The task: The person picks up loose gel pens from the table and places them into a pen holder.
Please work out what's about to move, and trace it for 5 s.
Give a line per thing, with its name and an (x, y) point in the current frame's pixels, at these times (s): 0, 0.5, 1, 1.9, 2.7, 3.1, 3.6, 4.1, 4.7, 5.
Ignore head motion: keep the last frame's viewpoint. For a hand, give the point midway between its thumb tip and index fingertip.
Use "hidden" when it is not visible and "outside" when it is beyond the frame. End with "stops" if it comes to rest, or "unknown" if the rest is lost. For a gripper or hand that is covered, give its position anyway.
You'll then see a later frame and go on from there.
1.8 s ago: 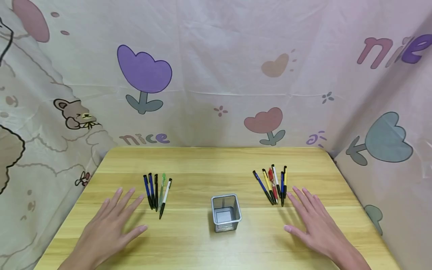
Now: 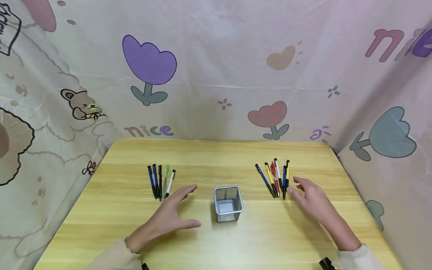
yellow pen with black grip: (288, 175) (288, 175) (288, 175) (287, 176) (288, 176) (290, 174) (287, 170) (278, 167) (267, 164) (259, 163)
left hand: (194, 206) (206, 207) (213, 204) (218, 206) (218, 208) (218, 207) (219, 205) (220, 203) stops
right hand: (289, 184) (291, 178) (289, 173) (288, 177) (286, 177) (287, 176) (284, 169) (276, 166) (264, 162) (256, 161)

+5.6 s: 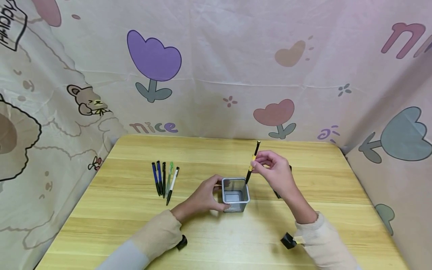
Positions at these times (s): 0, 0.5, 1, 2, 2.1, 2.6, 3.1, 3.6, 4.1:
yellow pen with black grip: (252, 162) (247, 170) (244, 179) (241, 186) (241, 186) (239, 190) stops
right hand: (250, 162) (245, 171) (242, 179) (242, 183) (243, 183) (254, 176) (271, 169) (285, 166) (289, 167)

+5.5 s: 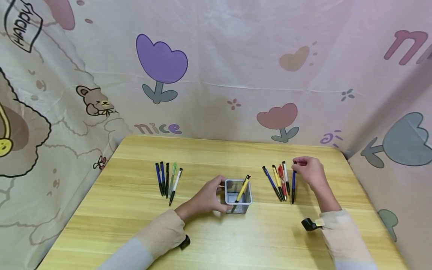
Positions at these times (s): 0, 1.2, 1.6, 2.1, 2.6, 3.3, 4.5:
blue pen with black grip: (294, 184) (261, 172) (251, 181) (245, 190) stops
right hand: (291, 164) (269, 155) (256, 165) (247, 177) (245, 179) (252, 174) (285, 163)

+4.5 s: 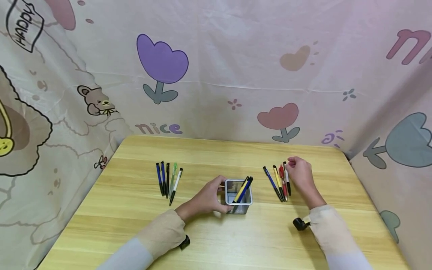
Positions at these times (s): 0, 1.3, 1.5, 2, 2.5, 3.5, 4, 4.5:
white pen with black grip: (288, 178) (290, 181) (290, 179) (284, 175) (276, 172) (257, 174) (253, 182) (249, 188)
right hand: (285, 163) (285, 170) (285, 164) (282, 156) (277, 154) (261, 159) (258, 167) (253, 177)

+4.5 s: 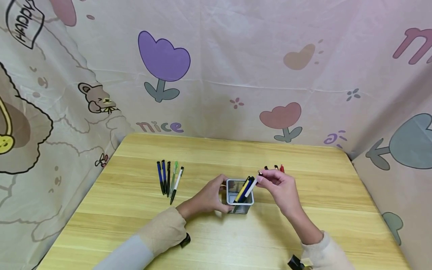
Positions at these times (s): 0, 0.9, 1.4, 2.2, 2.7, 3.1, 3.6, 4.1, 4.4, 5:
red gel pen: (282, 169) (282, 169) (282, 169) (282, 169) (282, 169) (282, 169) (287, 184) (289, 185) stops
right hand: (255, 177) (250, 183) (249, 183) (280, 166) (281, 165) (280, 170) (280, 176) (283, 175) (283, 172) (278, 163)

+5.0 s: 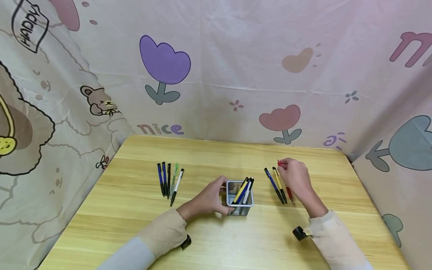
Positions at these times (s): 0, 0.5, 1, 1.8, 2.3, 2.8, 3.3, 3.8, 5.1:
red gel pen: (286, 182) (277, 179) (271, 175) (259, 179) (252, 186) (249, 190) stops
right hand: (277, 165) (272, 164) (270, 161) (262, 165) (254, 175) (250, 182) (247, 186) (247, 186) (273, 165)

